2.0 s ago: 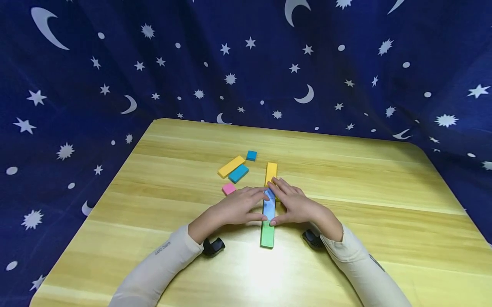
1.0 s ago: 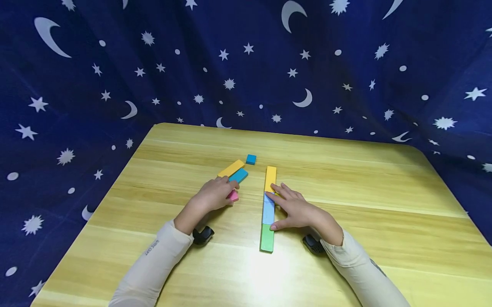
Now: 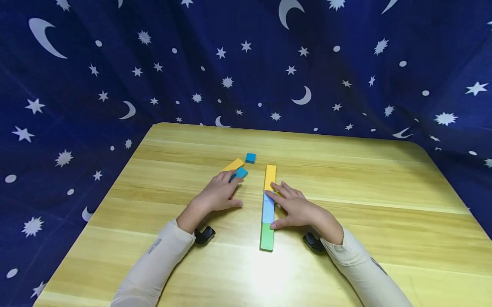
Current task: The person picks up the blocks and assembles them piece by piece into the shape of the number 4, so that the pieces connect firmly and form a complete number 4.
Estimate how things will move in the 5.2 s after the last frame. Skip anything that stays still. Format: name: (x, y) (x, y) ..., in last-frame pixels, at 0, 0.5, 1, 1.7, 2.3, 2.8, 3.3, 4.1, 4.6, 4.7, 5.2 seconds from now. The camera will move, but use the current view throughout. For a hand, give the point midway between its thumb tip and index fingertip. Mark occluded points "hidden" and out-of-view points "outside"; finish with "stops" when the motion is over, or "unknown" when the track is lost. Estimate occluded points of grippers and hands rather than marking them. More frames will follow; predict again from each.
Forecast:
long teal block: (238, 176) (243, 184) (250, 191) (254, 196) stops
left hand: (247, 192) (253, 198) (258, 194) (261, 197) (263, 196) (263, 196) (258, 193) (231, 199) (238, 190) stops

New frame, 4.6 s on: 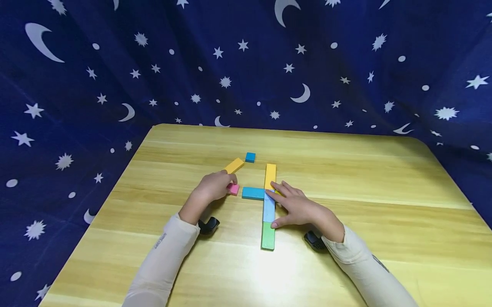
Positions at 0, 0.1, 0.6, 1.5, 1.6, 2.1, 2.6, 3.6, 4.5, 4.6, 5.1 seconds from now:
long yellow block: (232, 167) (232, 167) (232, 167) (231, 169) (232, 169) (240, 170) stops
left hand: (238, 190) (239, 189) (240, 190) (226, 178) (227, 180) (240, 182) (242, 183) (244, 184) (249, 165) (253, 159) (259, 162)

